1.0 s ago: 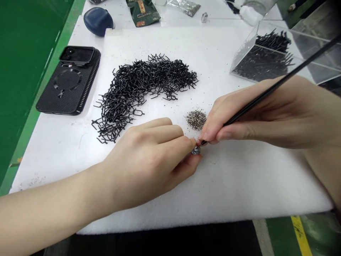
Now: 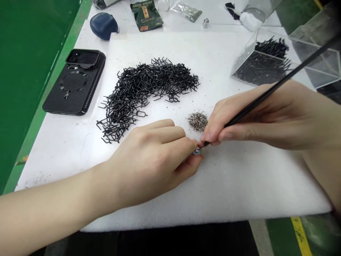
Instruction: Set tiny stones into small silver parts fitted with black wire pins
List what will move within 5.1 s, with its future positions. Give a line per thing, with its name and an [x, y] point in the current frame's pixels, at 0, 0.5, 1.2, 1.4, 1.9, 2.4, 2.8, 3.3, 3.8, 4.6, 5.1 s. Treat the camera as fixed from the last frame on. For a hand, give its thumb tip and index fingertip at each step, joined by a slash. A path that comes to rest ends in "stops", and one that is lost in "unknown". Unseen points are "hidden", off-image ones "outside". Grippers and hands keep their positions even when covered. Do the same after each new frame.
black tweezers: [272, 90] [300, 59] [297, 68] [296, 69] [292, 71] [291, 70] [289, 72] [277, 90] [265, 107] [268, 103] [271, 100]
left hand: [194, 150]/[191, 153] [213, 151]/[212, 143] [187, 147]/[196, 149] [190, 146]/[194, 151] [187, 147]/[192, 152] [188, 147]/[192, 151] [189, 147]/[191, 151] [195, 147]/[191, 150] [191, 148]/[190, 152] stops
right hand: [211, 144]/[209, 148] [220, 117]/[218, 116] [219, 117]/[216, 120] [220, 119]/[216, 120] [221, 114]/[214, 119] [218, 110]/[214, 117] [219, 114]/[212, 118] [214, 136]/[215, 139] [210, 147]/[207, 149] [210, 146]/[206, 150] [210, 143]/[210, 148]

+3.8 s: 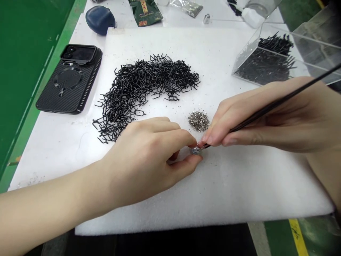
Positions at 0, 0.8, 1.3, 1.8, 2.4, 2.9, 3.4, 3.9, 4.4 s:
black tweezers: [272, 106] [275, 102] [279, 99] [269, 122] [260, 121] stops
small silver metal part: [196, 150] [196, 150] [196, 150] [195, 151] [194, 154] [195, 155] [188, 117] [188, 108] [189, 104]
forked black wire pin: hidden hidden hidden hidden hidden [185, 80] [223, 89] [203, 99] [208, 101]
left hand: [191, 149]/[190, 152] [190, 149]/[189, 152] [191, 149]/[189, 153] [188, 148]/[191, 152] [190, 153]/[194, 154] [192, 155]/[196, 158] [201, 136]/[208, 109] [210, 138]/[194, 98] [213, 124]/[197, 93]
right hand: [211, 148]/[208, 151] [211, 147]/[208, 152] [211, 143]/[212, 149] [259, 114]/[250, 116] [189, 92]/[180, 102] [190, 82]/[186, 90] unknown

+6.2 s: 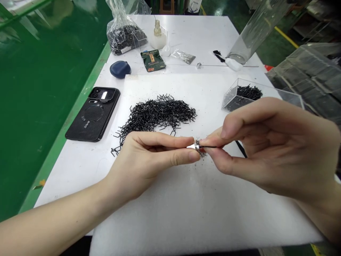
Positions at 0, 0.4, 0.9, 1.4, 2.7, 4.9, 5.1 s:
black tweezers: [242, 150] [242, 150] [242, 150] [242, 150] [242, 150] [299, 76] [267, 107]
small silver metal part: [194, 146] [195, 149] [196, 146] [195, 146] hidden [194, 175] [195, 175]
forked black wire pin: [207, 146] [207, 149] [209, 146] [208, 146] [216, 128] hidden hidden
left hand: [210, 161]/[197, 144] [211, 163]/[196, 146] [214, 163]/[196, 143] [210, 165]/[197, 142] [191, 173]/[237, 136] [189, 170]/[196, 177] [188, 171]/[193, 176]
right hand: [203, 146]/[225, 145] [200, 149]/[220, 149] [201, 150]/[227, 146] [200, 150]/[222, 144] [208, 133]/[235, 121] [255, 115]/[229, 120] [222, 132]/[218, 136]

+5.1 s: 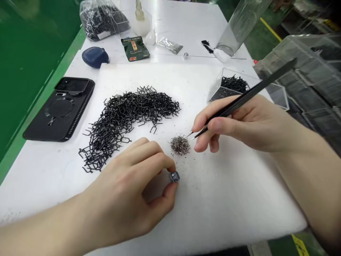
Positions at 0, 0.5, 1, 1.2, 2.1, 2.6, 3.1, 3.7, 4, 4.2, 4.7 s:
black tweezers: [244, 98] [237, 112] [237, 116] [237, 115] [236, 119] [225, 132] [223, 141] [224, 138] [226, 135] stops
left hand: [167, 173]/[173, 178] [167, 172]/[174, 178] [168, 172]/[172, 179] [168, 172]/[171, 179] [168, 172]/[171, 179] [169, 168]/[175, 173] [170, 170]/[175, 174] [177, 171]/[174, 177] [172, 176]/[167, 192] [174, 177]/[168, 189] [173, 174]/[168, 186]
right hand: [199, 130]/[196, 134] [193, 153]/[194, 146] [194, 158]/[192, 146] [192, 156]/[192, 147] [190, 154]/[190, 148] [185, 174]/[188, 175] [183, 177]/[187, 180] [184, 174]/[187, 176] [185, 172]/[186, 173] [184, 171]/[183, 171] [184, 173]/[186, 174]

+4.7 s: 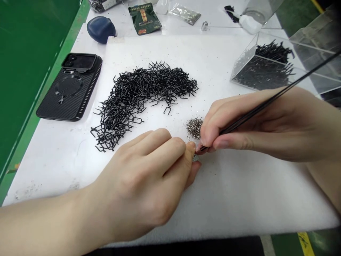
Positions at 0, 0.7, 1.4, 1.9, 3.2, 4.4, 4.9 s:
black tweezers: [270, 102] [268, 106] [268, 104] [266, 109] [298, 88] [271, 112] [270, 110]
left hand: [188, 156]/[181, 169] [190, 159]/[185, 165] [189, 157]/[186, 162] [191, 157]/[187, 161] [194, 155]/[195, 156] [184, 154]/[179, 167] [184, 154]/[178, 168]
right hand: [205, 153]/[208, 154] [207, 155]/[208, 156] [208, 157]/[211, 157] [207, 155]/[208, 158] [214, 140]/[211, 140] [206, 146]/[200, 151] [204, 148]/[199, 148]

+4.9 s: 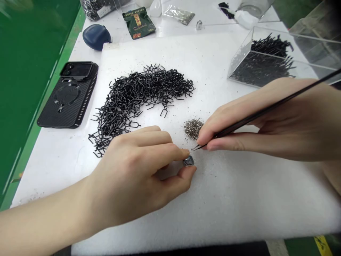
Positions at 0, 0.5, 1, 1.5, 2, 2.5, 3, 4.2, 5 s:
black tweezers: [267, 110] [269, 101] [265, 111] [268, 101] [264, 119] [262, 122] [262, 122] hidden [249, 149]
left hand: [183, 158]/[177, 172] [183, 157]/[177, 173] [183, 157]/[175, 174] [182, 160]/[172, 180] [189, 158]/[179, 175] [195, 158]/[189, 166] [187, 161]/[181, 174] [179, 158]/[183, 163] [184, 162]/[183, 166]
right hand: [202, 151]/[197, 152] [201, 152]/[198, 153] [201, 152]/[197, 151] [202, 149]/[200, 152] [201, 163]/[198, 166] stops

